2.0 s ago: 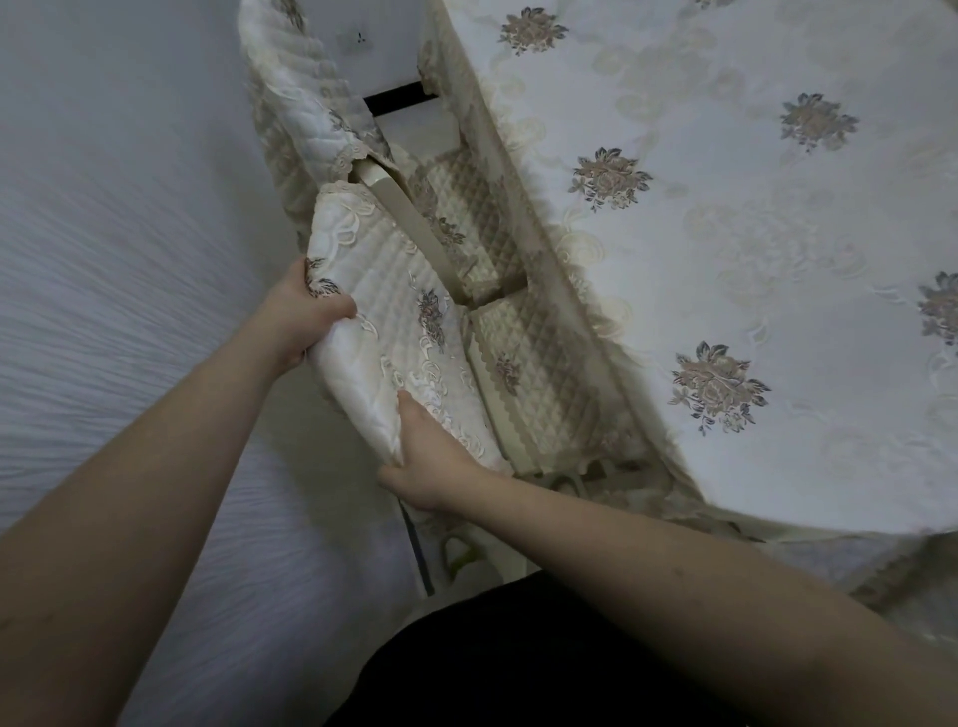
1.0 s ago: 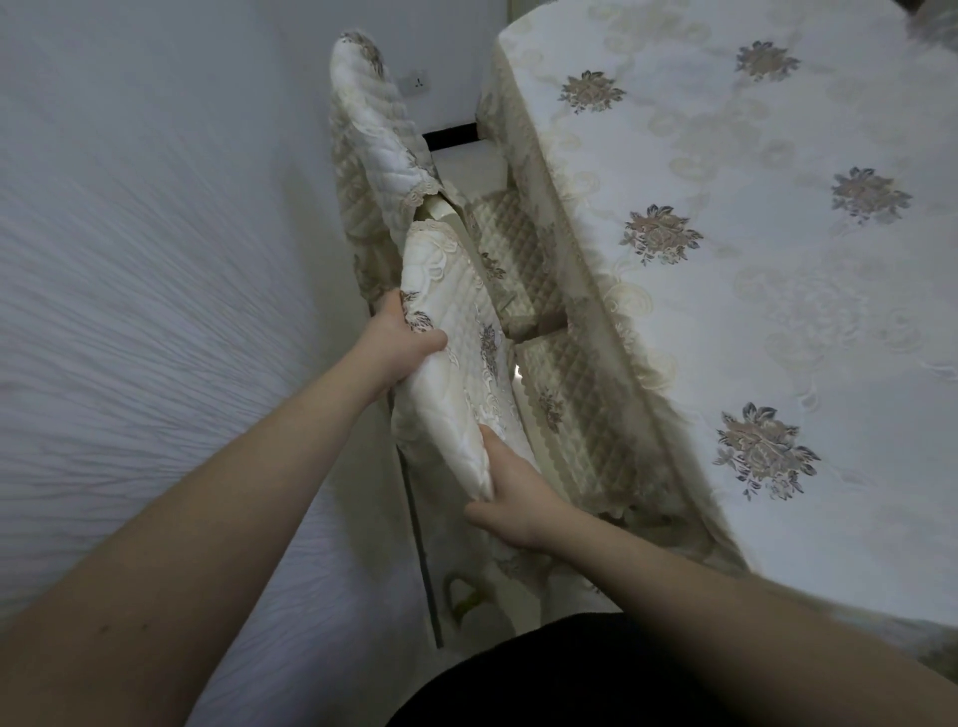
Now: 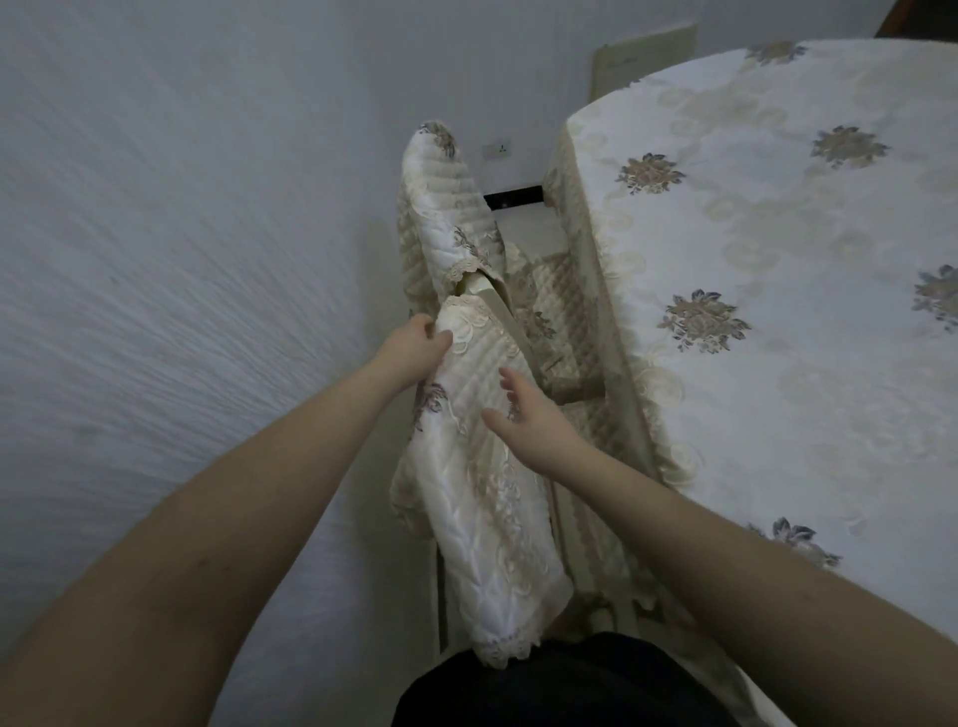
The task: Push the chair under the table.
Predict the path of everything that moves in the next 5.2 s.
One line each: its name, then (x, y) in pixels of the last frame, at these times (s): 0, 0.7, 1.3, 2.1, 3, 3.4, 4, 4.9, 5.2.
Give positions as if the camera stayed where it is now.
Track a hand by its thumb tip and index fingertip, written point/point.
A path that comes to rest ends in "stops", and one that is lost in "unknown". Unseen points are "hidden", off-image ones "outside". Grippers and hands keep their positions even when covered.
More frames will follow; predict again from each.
dining chair with quilted cream cover: (491, 465) (498, 478) (496, 473) (495, 457) (498, 435) (500, 438) (508, 458) (497, 431) (497, 431)
left hand: (449, 331)/(434, 329) (496, 271)/(473, 286) (474, 281)/(463, 286) (472, 302)/(463, 314) (463, 402)/(448, 351) (463, 397)/(439, 346) (519, 459)/(517, 400) (790, 616)/(825, 552) outside
right hand: (479, 406)/(502, 364) (411, 353)/(470, 324) (416, 363)/(475, 315) (402, 408)/(468, 355) (441, 560)/(474, 463) (445, 564)/(488, 481) (691, 626)/(731, 561) outside outside

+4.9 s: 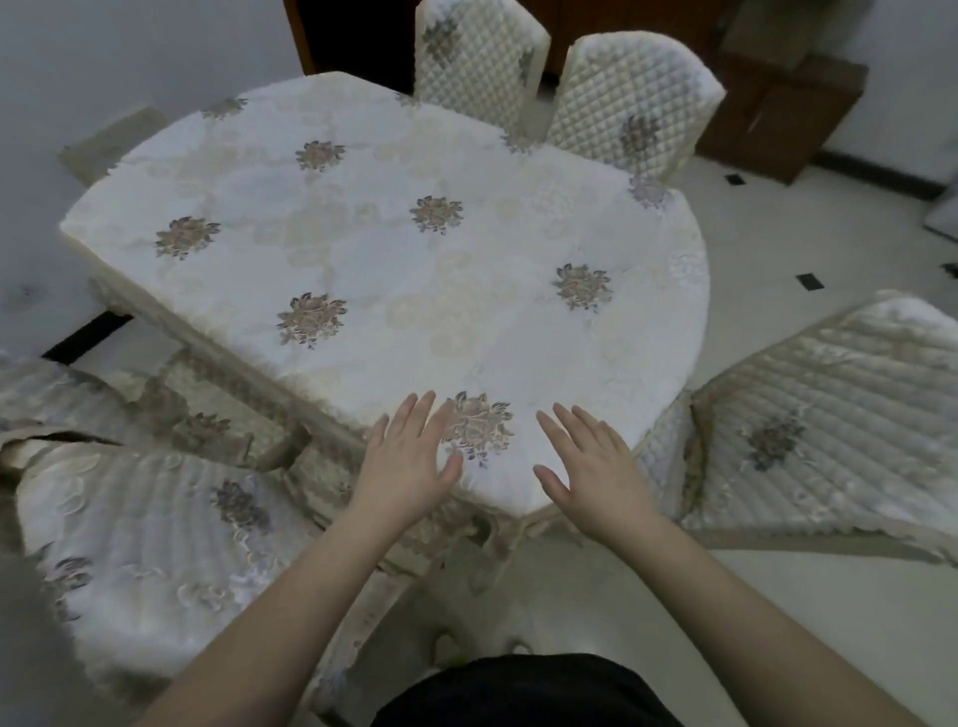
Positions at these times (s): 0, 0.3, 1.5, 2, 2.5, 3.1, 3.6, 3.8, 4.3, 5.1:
dining chair with quilted cream cover: (808, 435) (808, 435) (808, 435) (803, 422) (775, 432) (770, 433) (764, 437) (764, 438) (781, 476) (775, 459)
left hand: (458, 447)/(447, 396) (547, 438)/(543, 388) outside outside outside/(920, 453) (946, 502)/(928, 470) (937, 496)/(896, 457) (935, 492)/(905, 471) (951, 533)/(923, 508) (951, 510)/(924, 497)
right hand: (540, 464)/(543, 415) (621, 459)/(632, 411) outside outside/(953, 322) (942, 380)/(895, 333) (940, 382)/(905, 353) (925, 354)/(899, 342) (931, 343)/(908, 339) outside/(944, 373) (945, 380)/(926, 366)

